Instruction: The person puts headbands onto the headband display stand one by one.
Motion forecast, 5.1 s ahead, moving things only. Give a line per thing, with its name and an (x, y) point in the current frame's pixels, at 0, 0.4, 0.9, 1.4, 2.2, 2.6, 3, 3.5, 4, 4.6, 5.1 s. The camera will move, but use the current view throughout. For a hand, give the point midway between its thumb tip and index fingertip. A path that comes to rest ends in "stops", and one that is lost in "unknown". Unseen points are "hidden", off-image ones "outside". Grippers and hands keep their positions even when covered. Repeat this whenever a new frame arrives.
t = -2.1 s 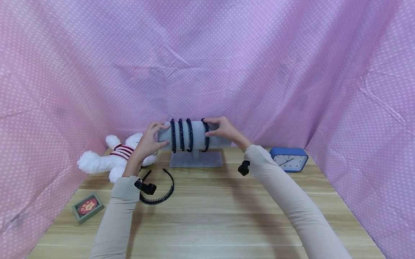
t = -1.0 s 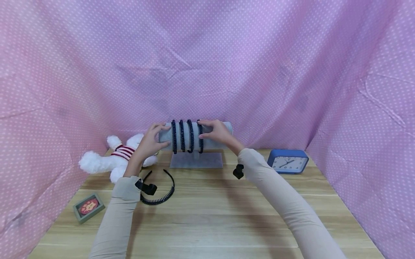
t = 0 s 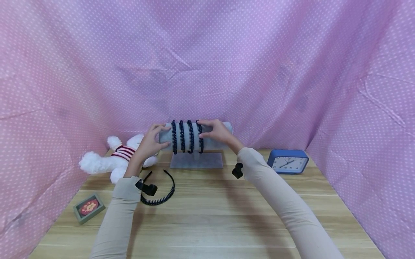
black toothed headband: (158, 194) (158, 194) (158, 194) (158, 194) (158, 194) (158, 194) (160, 192) (161, 192) (162, 191) (166, 186) (165, 180)
left hand: (167, 136) (167, 136) (167, 135) (158, 139) (160, 186) (158, 196) (156, 201) (156, 202) (158, 202) (162, 192) (162, 183)
right hand: (196, 129) (196, 129) (210, 132) (218, 132) stops

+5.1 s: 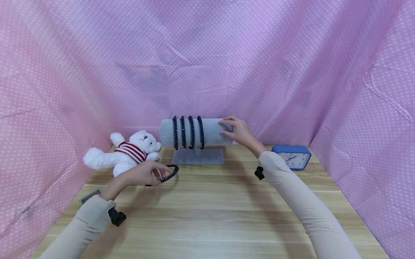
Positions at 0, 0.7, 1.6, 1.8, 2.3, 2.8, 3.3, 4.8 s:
black toothed headband: (165, 176) (155, 167) (144, 156) (144, 152) (145, 149) (151, 139) (159, 133) (166, 133)
left hand: (163, 179) (153, 165) (140, 150) (138, 145) (137, 141) (144, 130) (155, 124) (162, 124)

